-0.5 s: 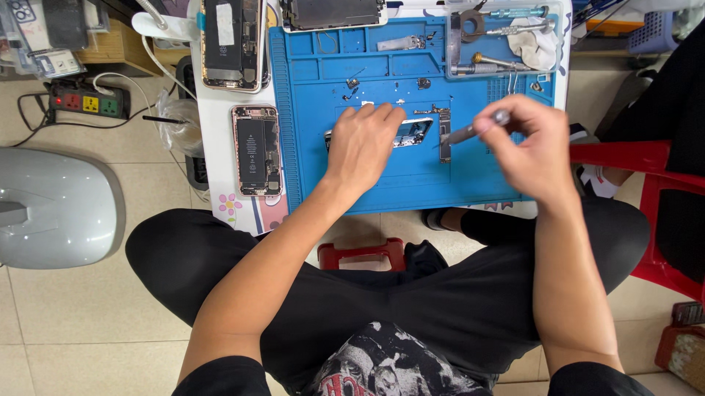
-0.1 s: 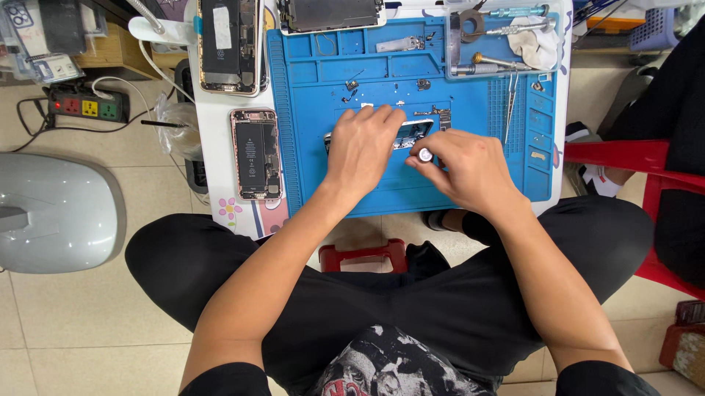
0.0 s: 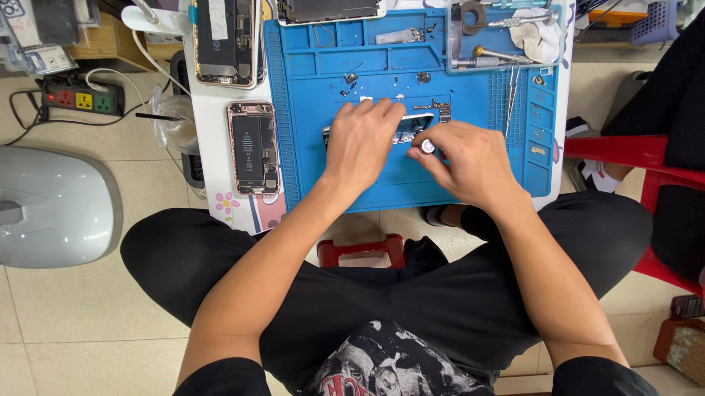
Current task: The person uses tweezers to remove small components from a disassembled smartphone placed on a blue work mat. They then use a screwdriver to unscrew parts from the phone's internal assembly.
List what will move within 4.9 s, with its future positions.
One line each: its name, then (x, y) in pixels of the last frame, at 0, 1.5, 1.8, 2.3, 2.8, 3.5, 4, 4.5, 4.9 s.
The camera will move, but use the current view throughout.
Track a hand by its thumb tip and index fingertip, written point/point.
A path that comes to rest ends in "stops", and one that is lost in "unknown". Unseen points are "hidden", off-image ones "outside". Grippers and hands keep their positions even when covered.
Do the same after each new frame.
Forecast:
silver precision screwdriver: (425, 146) (424, 123) (424, 122) (419, 119) hidden hidden hidden hidden hidden
left hand: (382, 127)/(397, 115) (378, 123)/(391, 125) (377, 125)/(390, 127) (375, 124)/(391, 123) (383, 134)/(372, 123) stops
right hand: (415, 143)/(417, 144) (409, 121)/(416, 126) (409, 121)/(416, 126) (407, 119)/(412, 116) (405, 109)/(395, 105) (391, 105)/(392, 103) (401, 106)/(391, 102) (397, 107)/(396, 104) (393, 109)/(390, 106)

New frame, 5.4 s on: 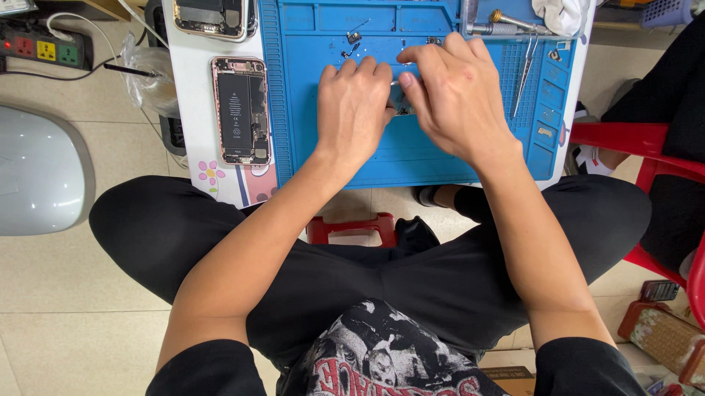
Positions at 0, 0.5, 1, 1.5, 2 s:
silver precision screwdriver: hidden hidden hidden (518, 70) (547, 11)
left hand: (380, 104)/(377, 93) (380, 102)/(377, 90) (379, 102)/(377, 89) (380, 100)/(378, 95) (392, 93)/(381, 95)
right hand: (404, 73)/(406, 59) (415, 76)/(399, 68) (403, 76)/(393, 60) (555, 41)/(540, 24) (561, 14)/(556, 3)

